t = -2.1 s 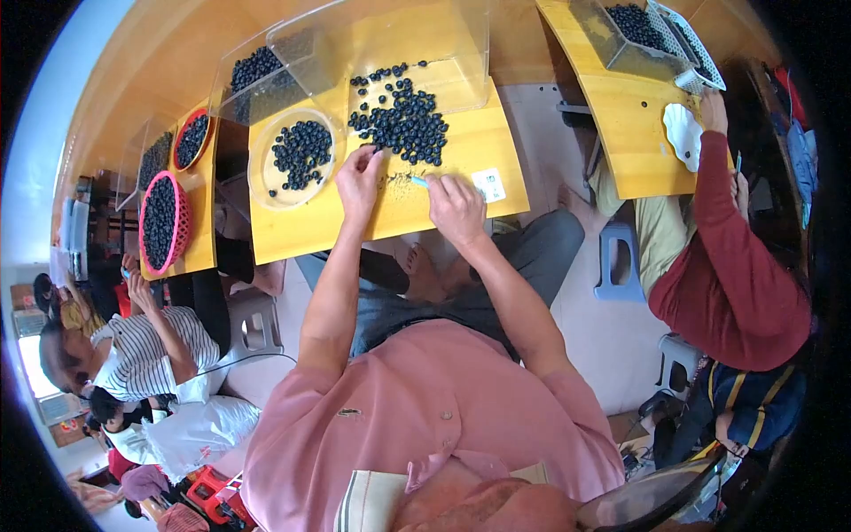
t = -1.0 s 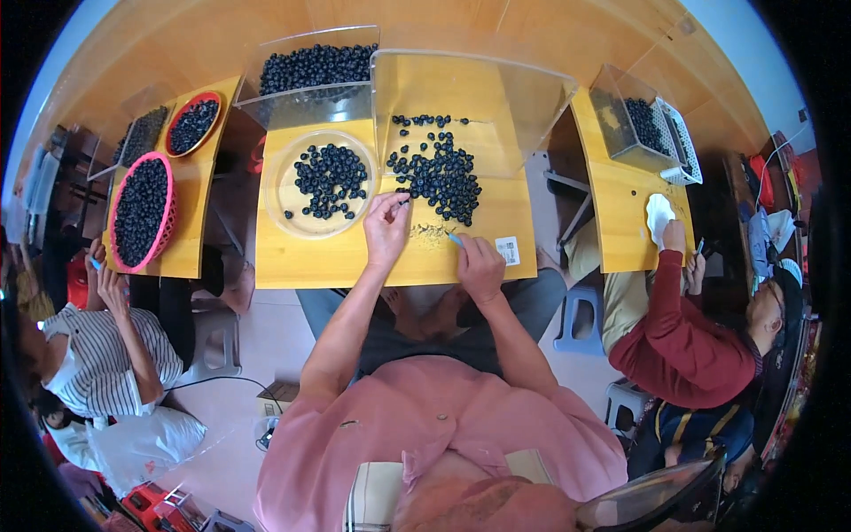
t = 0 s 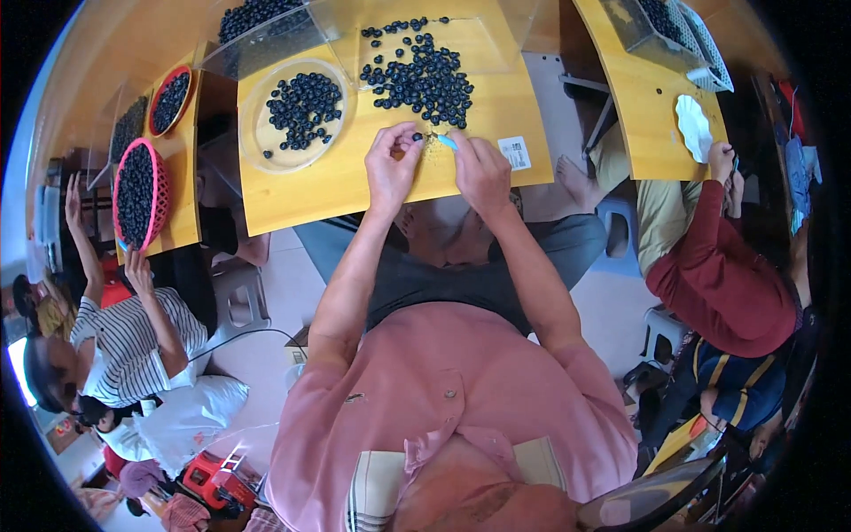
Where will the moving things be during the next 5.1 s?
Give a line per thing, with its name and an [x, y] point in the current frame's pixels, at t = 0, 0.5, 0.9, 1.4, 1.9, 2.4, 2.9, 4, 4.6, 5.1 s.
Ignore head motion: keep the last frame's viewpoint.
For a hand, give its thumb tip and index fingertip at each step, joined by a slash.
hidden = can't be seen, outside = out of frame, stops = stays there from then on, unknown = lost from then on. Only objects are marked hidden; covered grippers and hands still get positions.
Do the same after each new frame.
small black seed: hidden hidden hidden hidden hidden hidden [380, 110] [399, 131] [425, 140] [425, 141]
left hand: [419, 141]/[413, 125] [423, 146]/[416, 128] [426, 148]/[422, 127] [427, 149]/[419, 128] [421, 145]/[418, 134] [320, 101]/[320, 92] [381, 115]/[381, 104] [405, 135]/[403, 127] [427, 145]/[423, 123] [428, 147]/[421, 124]

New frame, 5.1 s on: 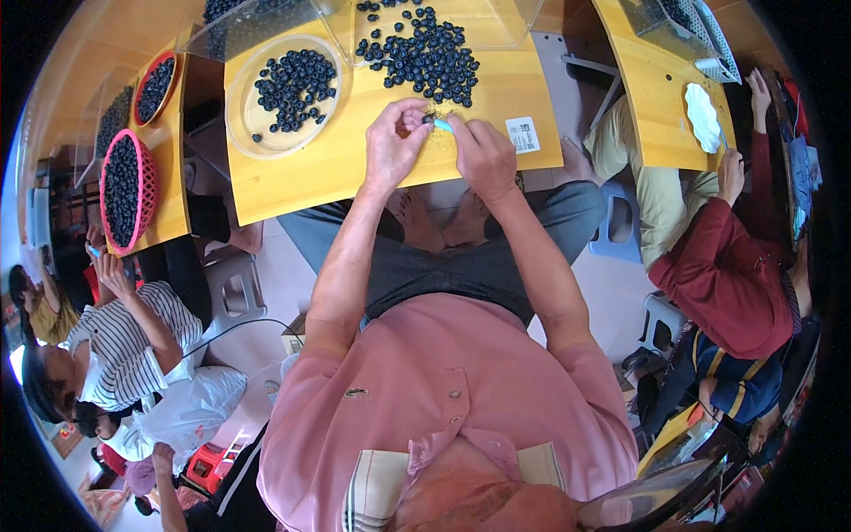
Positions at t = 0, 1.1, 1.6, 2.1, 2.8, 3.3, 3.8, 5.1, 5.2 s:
small black seed: hidden hidden [388, 94] [382, 101] [407, 109] [425, 122] [423, 123] hidden hidden
left hand: [431, 126]/[423, 102] [314, 85]/[313, 71] [397, 98]/[389, 84] [390, 106]/[383, 89] [412, 114]/[409, 104] [427, 127]/[421, 106] [428, 129]/[417, 111] [416, 44]/[395, 22] [412, 44]/[391, 24]

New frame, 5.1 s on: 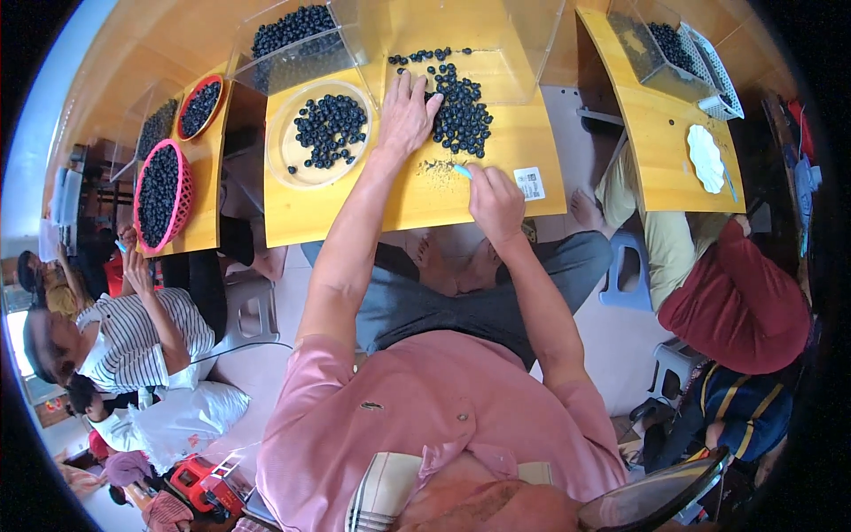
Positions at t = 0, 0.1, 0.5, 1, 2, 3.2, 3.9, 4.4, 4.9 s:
left hand: [439, 97]/[421, 75] [436, 97]/[418, 77] [435, 129]/[420, 103] [399, 164]/[397, 154] [439, 171]/[436, 160] [445, 177]/[433, 155] [436, 174]/[432, 160] [381, 146]/[383, 131] [402, 158]/[399, 146]

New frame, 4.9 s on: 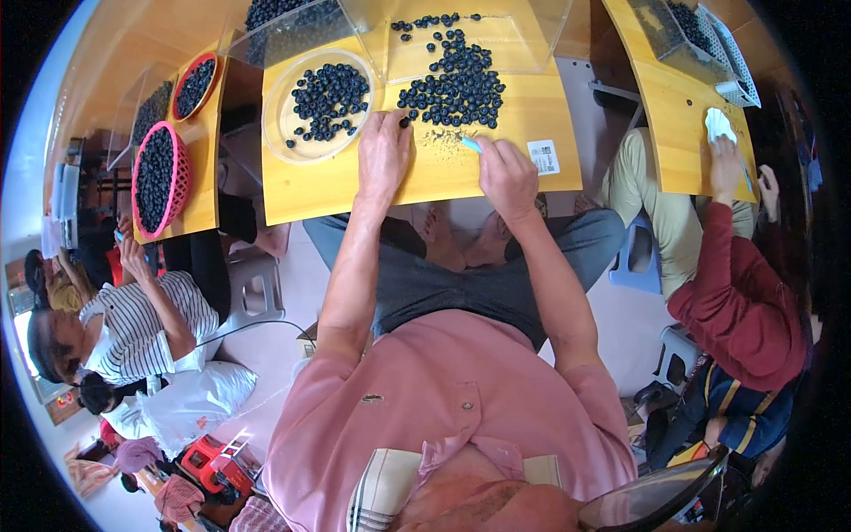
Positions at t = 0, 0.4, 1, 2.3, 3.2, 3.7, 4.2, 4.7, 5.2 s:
small black seed: [404, 122] [406, 127] [442, 140] [447, 143] hidden hidden hidden hidden hidden
small black seed: hidden hidden hidden hidden [412, 114] [412, 116] [412, 127] [450, 139] [452, 142]
left hand: [407, 129]/[403, 116] [407, 133]/[400, 122] [447, 144]/[441, 129] [450, 148]/[445, 135] [414, 118]/[410, 107] [417, 118]/[414, 106] [419, 129]/[415, 121] [454, 145]/[446, 128] [454, 149]/[449, 128]

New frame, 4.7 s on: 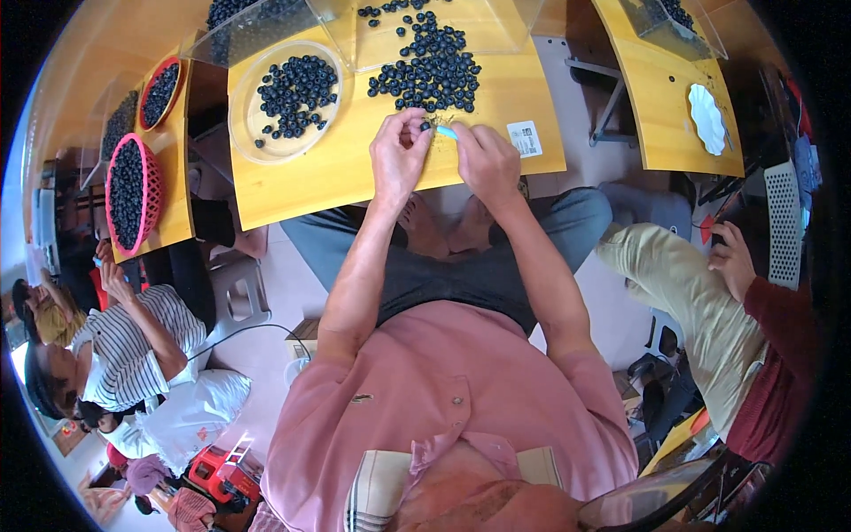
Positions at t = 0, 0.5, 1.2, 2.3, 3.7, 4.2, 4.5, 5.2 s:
left hand: [430, 131]/[421, 114] [430, 135]/[424, 114] [431, 133]/[418, 111] [330, 102]/[327, 86] [430, 133]/[422, 114] [429, 134]/[419, 114] [417, 130]/[414, 120] [381, 99]/[376, 84]

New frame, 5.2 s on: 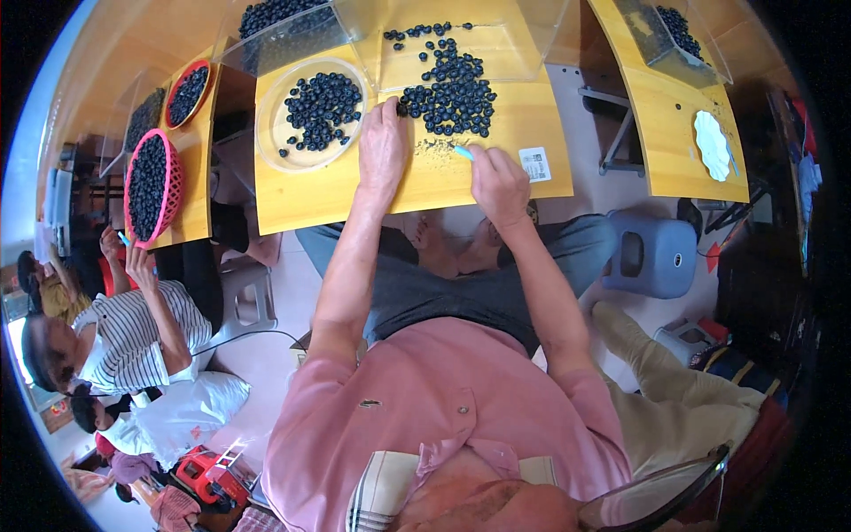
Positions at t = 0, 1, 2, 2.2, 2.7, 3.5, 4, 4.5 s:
small black seed: [400, 109] [424, 143] [446, 152] [445, 153] [442, 149] [430, 146] [432, 147] [440, 149]
left hand: [403, 120]/[399, 106] [422, 147]/[423, 137] [448, 156]/[445, 135] [448, 157]/[443, 136] [445, 156]/[444, 144] [438, 149]/[430, 143] [437, 151]/[433, 138] [444, 154]/[439, 139]

